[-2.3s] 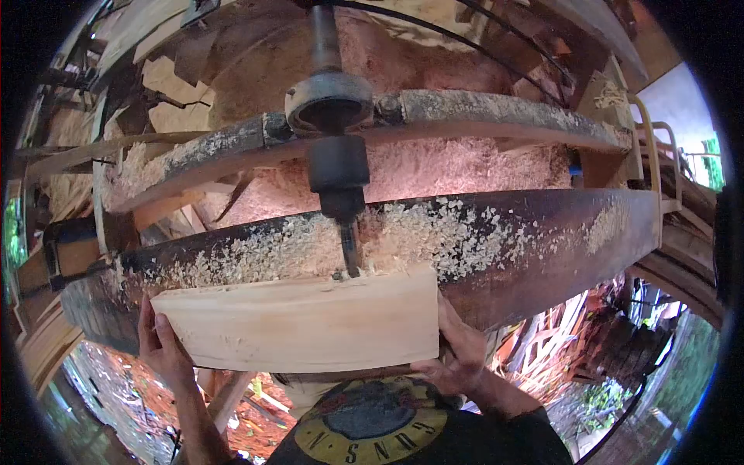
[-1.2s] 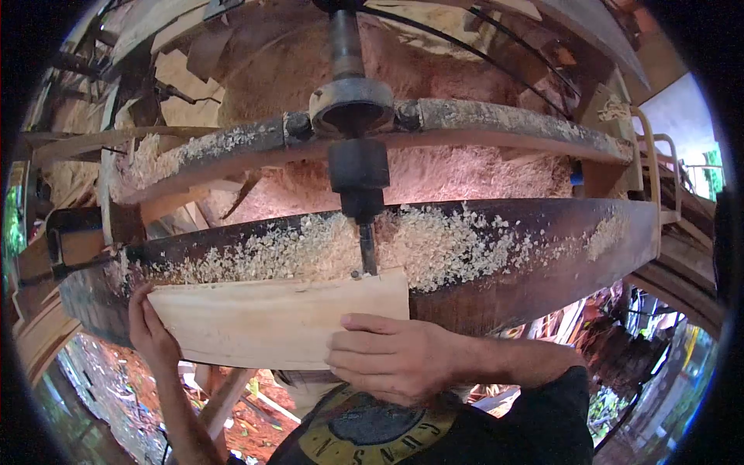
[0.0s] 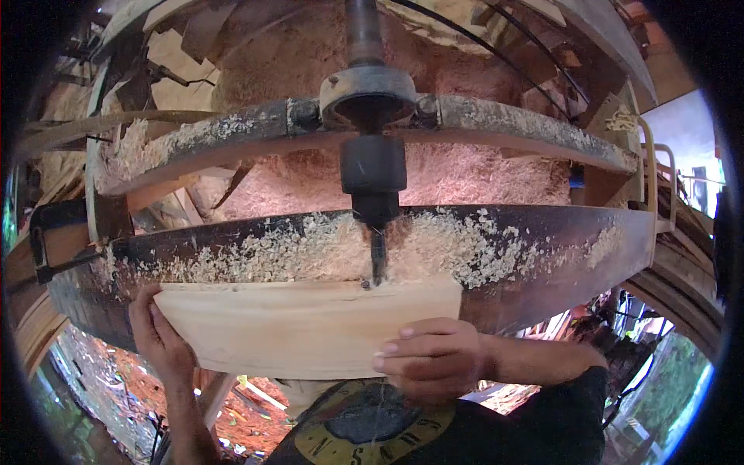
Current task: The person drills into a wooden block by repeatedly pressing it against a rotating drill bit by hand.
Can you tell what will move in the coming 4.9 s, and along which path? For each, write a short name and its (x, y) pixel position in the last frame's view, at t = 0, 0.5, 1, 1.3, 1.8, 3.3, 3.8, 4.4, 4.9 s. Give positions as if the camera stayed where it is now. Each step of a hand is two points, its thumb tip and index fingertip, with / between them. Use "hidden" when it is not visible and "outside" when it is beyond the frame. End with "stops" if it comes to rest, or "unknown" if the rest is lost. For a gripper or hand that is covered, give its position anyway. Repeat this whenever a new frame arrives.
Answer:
pale rectangular wooden block: (307, 330) (276, 329) (300, 327) (277, 328) (285, 326) (282, 332) (275, 332) (288, 329) (276, 329)
left hand: (149, 305)/(153, 290) (133, 302)/(138, 289) (147, 303)/(150, 286) (132, 300)/(136, 283) (138, 301)/(142, 284) (137, 302)/(141, 285) (134, 300)/(136, 284) (141, 303)/(145, 285) (136, 305)/(139, 287)
right hand: (405, 380)/(399, 378) (366, 384)/(360, 382) (400, 379)/(395, 377) (367, 385)/(367, 381) (381, 385)/(382, 380) (371, 386)/(371, 383) (364, 388)/(365, 384) (381, 381)/(381, 378) (368, 382)/(369, 382)

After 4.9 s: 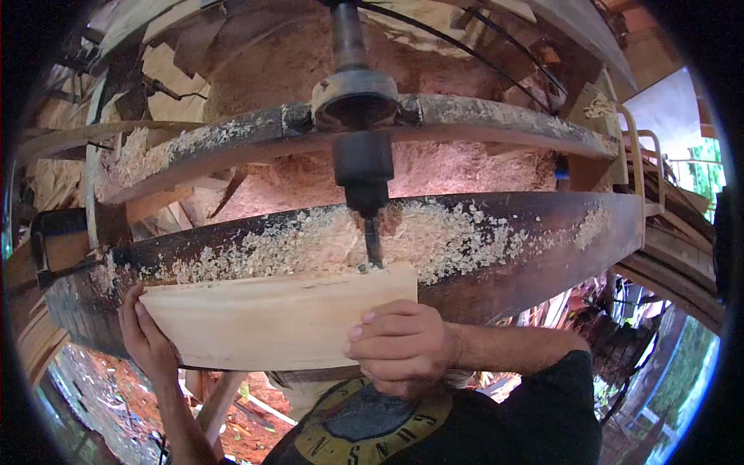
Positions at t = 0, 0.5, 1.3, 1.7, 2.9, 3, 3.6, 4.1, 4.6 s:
pale rectangular wooden block: (278, 321) (278, 321) (310, 318) (282, 321) (308, 332) (310, 333) (334, 345) (335, 337) (335, 312)
left hand: (139, 306)/(141, 289) (135, 303)/(136, 286) (151, 304)/(152, 286) (136, 302)/(136, 285) (157, 309)/(159, 292) (158, 311)/(161, 295) (175, 319)/(177, 302) (171, 319)/(172, 303) (171, 303)/(173, 288)
right hand: (371, 366)/(372, 365) (369, 367)/(370, 366) (404, 364)/(403, 358) (377, 368)/(375, 364) (405, 380)/(405, 372) (405, 388)/(405, 377) (431, 400)/(428, 394) (438, 384)/(434, 379) (442, 345)/(440, 329)

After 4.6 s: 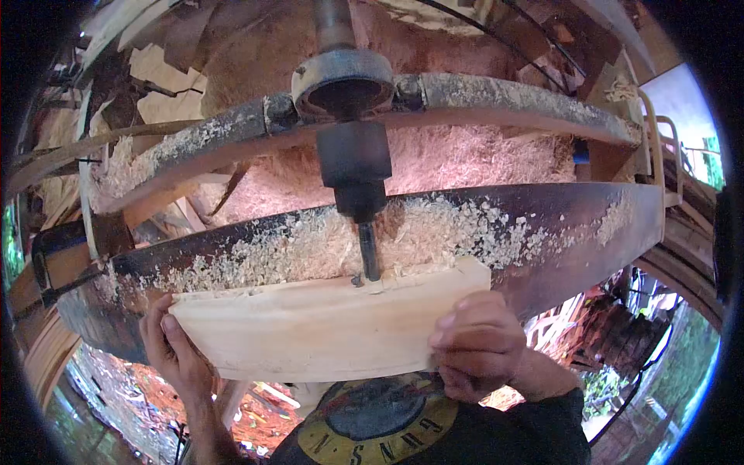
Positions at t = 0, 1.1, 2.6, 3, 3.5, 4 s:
pale rectangular wooden block: (328, 328) (334, 343) (336, 350) (337, 350) (341, 348) (331, 344)
left hand: (165, 316)/(168, 299) (179, 328)/(176, 311) (218, 345)/(186, 314) (218, 342)/(187, 314) (213, 338)/(184, 309) (207, 327)/(176, 300)
right hand: (445, 365)/(442, 349) (459, 388)/(496, 302) (478, 378)/(496, 317) (479, 371)/(496, 313) (478, 353)/(496, 303) (466, 349)/(487, 297)

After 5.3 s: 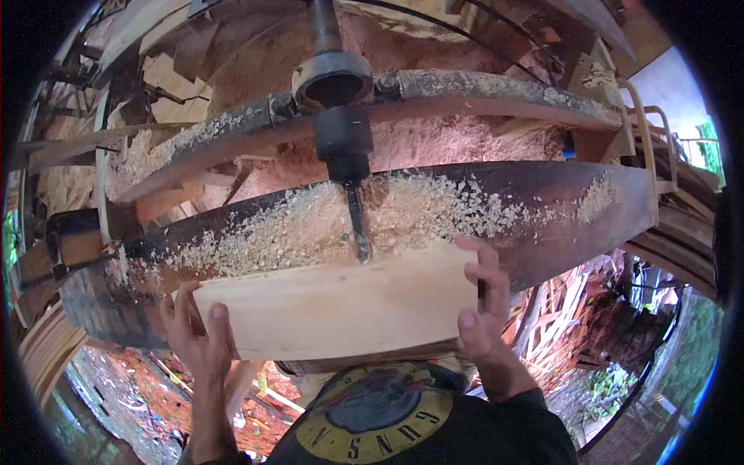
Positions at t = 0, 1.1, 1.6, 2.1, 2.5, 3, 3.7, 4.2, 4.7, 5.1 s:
pale rectangular wooden block: (337, 308) (343, 302) (344, 291) (349, 305) (348, 318) (350, 307) (348, 299) (351, 288) (354, 318) (352, 305)
left hand: (218, 304)/(194, 285) (227, 300)/(201, 280) (222, 295)/(199, 276) (219, 299)/(197, 280) (228, 305)/(203, 284) (238, 301)/(206, 280) (232, 297)/(206, 277) (226, 291)/(202, 272) (237, 306)/(210, 285) (243, 303)/(211, 282)
right hand: (462, 314)/(471, 265) (475, 306)/(482, 255) (476, 285)/(482, 234) (472, 295)/(481, 245) (476, 333)/(489, 284) (492, 325)/(494, 275) (489, 302)/(492, 249) (489, 281)/(491, 227) (487, 330)/(497, 278) (501, 328)/(501, 276)

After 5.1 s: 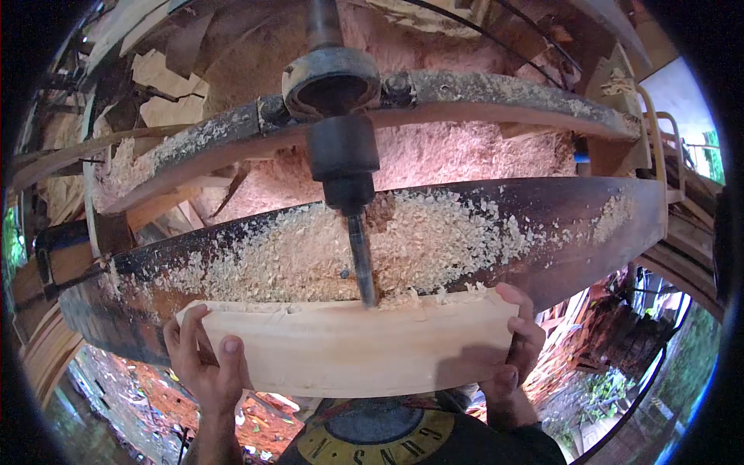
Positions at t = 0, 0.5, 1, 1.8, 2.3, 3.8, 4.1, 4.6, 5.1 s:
pale rectangular wooden block: (352, 348) (358, 350) (356, 337) (365, 357) (364, 348) (368, 356) (371, 354) (376, 353) (370, 340)
left hand: (235, 336)/(201, 310) (234, 335)/(203, 308) (228, 328)/(201, 304) (242, 339)/(209, 312) (245, 337)/(212, 309) (243, 339)/(211, 314) (251, 338)/(217, 313) (254, 337)/(217, 311) (239, 324)/(207, 300)
right hand: (510, 372)/(516, 314) (509, 370)/(516, 309) (510, 342)/(517, 283) (519, 381)/(518, 323) (524, 370)/(524, 311) (523, 368)/(526, 308) (531, 375)/(531, 310) (534, 366)/(532, 306) (535, 337)/(533, 277)

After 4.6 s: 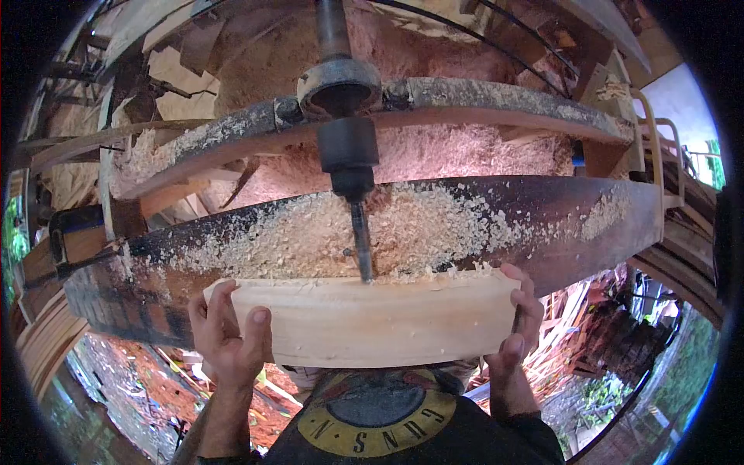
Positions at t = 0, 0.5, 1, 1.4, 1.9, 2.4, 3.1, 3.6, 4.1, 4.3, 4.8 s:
pale rectangular wooden block: (372, 322) (367, 310) (367, 323) (370, 315) (369, 303) (373, 318) (376, 318) (381, 315) (383, 299) (383, 296) (380, 324)
left hand: (263, 309)/(231, 285) (250, 298)/(221, 276) (254, 307)/(228, 283) (260, 306)/(229, 284) (254, 300)/(227, 282) (257, 308)/(229, 287) (270, 312)/(241, 289) (269, 310)/(242, 286) (266, 300)/(236, 279) (266, 295)/(234, 275) (272, 312)/(239, 290)
right hand: (517, 344)/(515, 289) (516, 315)/(515, 261) (517, 338)/(512, 286) (528, 320)/(518, 265) (530, 301)/(518, 243) (526, 320)/(516, 263) (527, 344)/(528, 288) (533, 334)/(528, 274) (537, 300)/(529, 242) (536, 296)/(528, 236) (529, 336)/(526, 280)

